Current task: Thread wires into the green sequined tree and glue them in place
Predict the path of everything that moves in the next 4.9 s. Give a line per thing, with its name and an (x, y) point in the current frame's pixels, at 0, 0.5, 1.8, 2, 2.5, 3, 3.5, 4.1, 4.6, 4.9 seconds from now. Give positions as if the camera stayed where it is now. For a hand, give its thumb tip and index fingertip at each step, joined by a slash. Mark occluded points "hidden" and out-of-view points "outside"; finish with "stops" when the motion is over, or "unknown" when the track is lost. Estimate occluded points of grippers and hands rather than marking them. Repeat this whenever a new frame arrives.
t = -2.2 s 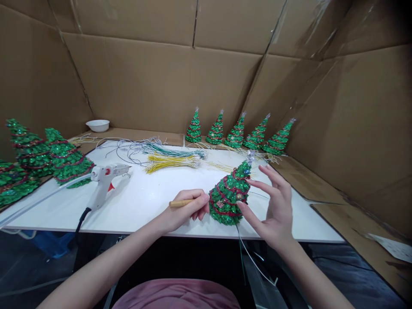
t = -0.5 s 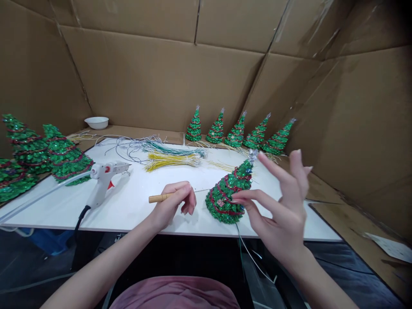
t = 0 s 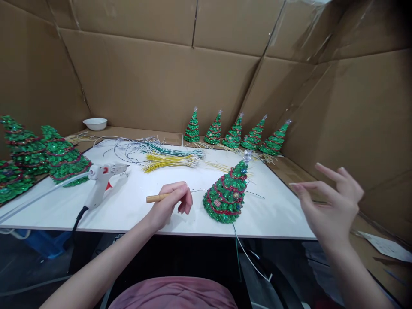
green sequined tree with star: (227, 195) (227, 195) (229, 194) (227, 194) (222, 189) (205, 194) (198, 199) (197, 200) (195, 197) (194, 197)
wooden-handled awl: (161, 197) (162, 199) (158, 200) (151, 200) (135, 199) (146, 196) (151, 202) (158, 204) (151, 201) (135, 202)
left hand: (188, 186)/(188, 207) (190, 189)/(188, 210) (187, 187)/(190, 210) (177, 183)/(191, 203) (164, 183)/(172, 182) (164, 181)/(167, 177) (171, 191)/(175, 192) (177, 196)/(180, 197) (168, 188)/(175, 194) (135, 186)/(160, 191)
right hand: (295, 184)/(299, 189) (282, 185)/(278, 187) (227, 201)/(229, 168) (223, 200)/(222, 172) (214, 199)/(217, 166) (207, 205)/(199, 177) (199, 208)/(194, 185) (201, 211)/(194, 189) (199, 214)/(193, 189) (198, 212)/(193, 187)

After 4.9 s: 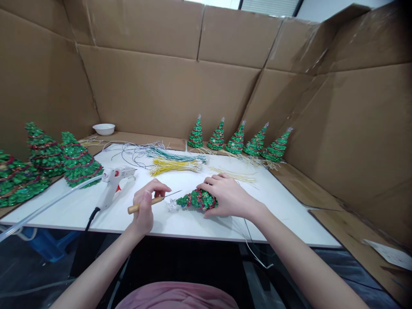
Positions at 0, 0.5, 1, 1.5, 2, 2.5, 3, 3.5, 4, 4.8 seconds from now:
green sequined tree with star: (201, 200) (202, 199) (202, 199) (202, 199) (201, 200) (201, 200) (205, 195) (212, 195) stops
wooden-handled awl: (147, 203) (167, 213) (170, 214) (169, 214) (157, 208) (165, 196) (174, 184) (183, 174) (186, 177) (186, 177)
left hand: (148, 188)/(169, 194) (186, 207)/(188, 215) (189, 209)/(189, 218) (188, 208)/(188, 218) (175, 195)/(180, 203) (178, 191)/(179, 192) (169, 180)/(173, 180) (178, 178)/(175, 179) (192, 174)/(186, 173) (222, 159)/(221, 155)
right hand: (204, 216)/(198, 191) (205, 215)/(198, 191) (204, 213)/(199, 192) (204, 215)/(199, 193) (204, 216)/(199, 191) (200, 214)/(197, 189) (203, 201)/(203, 187) (214, 180)/(210, 178) (221, 176)/(211, 177) (222, 176)/(210, 177)

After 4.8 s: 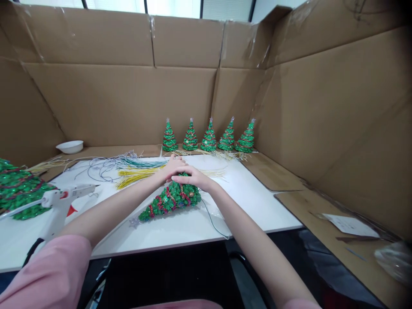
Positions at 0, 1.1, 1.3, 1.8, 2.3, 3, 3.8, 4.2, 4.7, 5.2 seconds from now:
yellow wire: hidden (173, 153) (175, 159) (184, 159) (188, 153) (132, 166) (140, 169) (142, 171) (140, 168) (143, 176)
left hand: (190, 160)/(189, 156) (146, 162)/(144, 164) (148, 167)/(146, 169) (159, 170)/(161, 166) (190, 153)/(192, 157) (125, 155)/(132, 162) (135, 164)/(143, 167) (135, 164)/(142, 165) (128, 161)/(135, 162) (162, 181)/(165, 179)
right hand: (172, 180)/(166, 182) (172, 177)/(165, 175) (176, 167)/(169, 171) (182, 158)/(178, 164) (182, 162)/(177, 168) (205, 147)/(204, 151) (181, 170)/(173, 167) (187, 161)/(176, 174) (180, 168)/(180, 180) (173, 178)/(174, 186)

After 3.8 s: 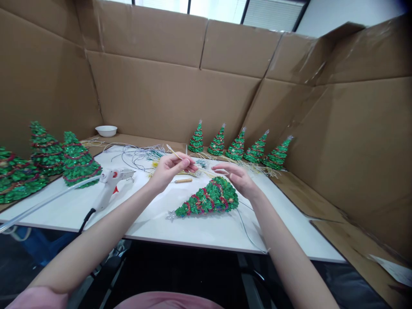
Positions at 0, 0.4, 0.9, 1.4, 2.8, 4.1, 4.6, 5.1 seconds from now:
yellow wire: (192, 165) (191, 167) (189, 164) (188, 171) (173, 170) (175, 182) (177, 178) (181, 172)
left hand: (189, 160)/(193, 163) (191, 159)/(193, 161) (185, 155)/(188, 157) (209, 180)/(209, 179) (196, 189)/(194, 191) (195, 197)/(193, 199) (196, 190)/(193, 192) (198, 194)/(195, 196)
right hand: (229, 174)/(216, 169) (238, 166)/(221, 176) (227, 172)/(222, 183) (218, 179)/(214, 187) (220, 171)/(210, 174) (216, 177)/(206, 181) stops

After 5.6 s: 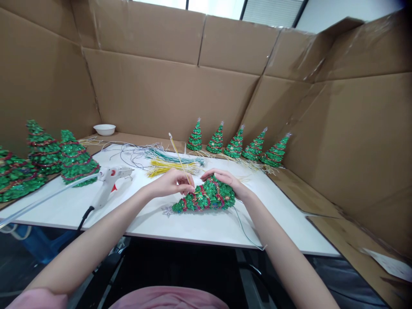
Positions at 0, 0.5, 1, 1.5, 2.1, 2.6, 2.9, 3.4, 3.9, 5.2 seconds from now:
yellow wire: (182, 164) (183, 162) (180, 167) (172, 175) (163, 179) (171, 172) (185, 163) (172, 172) (183, 165) (180, 169)
left hand: (195, 190)/(192, 193) (197, 190)/(194, 193) (198, 190)/(196, 195) (198, 189)/(197, 193) (198, 188)/(194, 189) (198, 188)/(195, 190) (199, 188)/(194, 187) (199, 187)/(192, 187) (201, 190)/(194, 188) (203, 193)/(197, 192)

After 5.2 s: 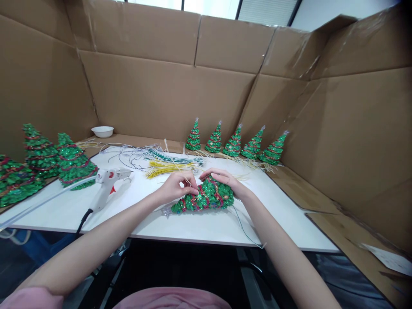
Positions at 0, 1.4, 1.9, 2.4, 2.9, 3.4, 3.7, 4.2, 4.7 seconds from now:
yellow wire: (178, 170) (169, 176) (167, 178) (165, 179) (166, 180) (167, 184) (163, 186) stops

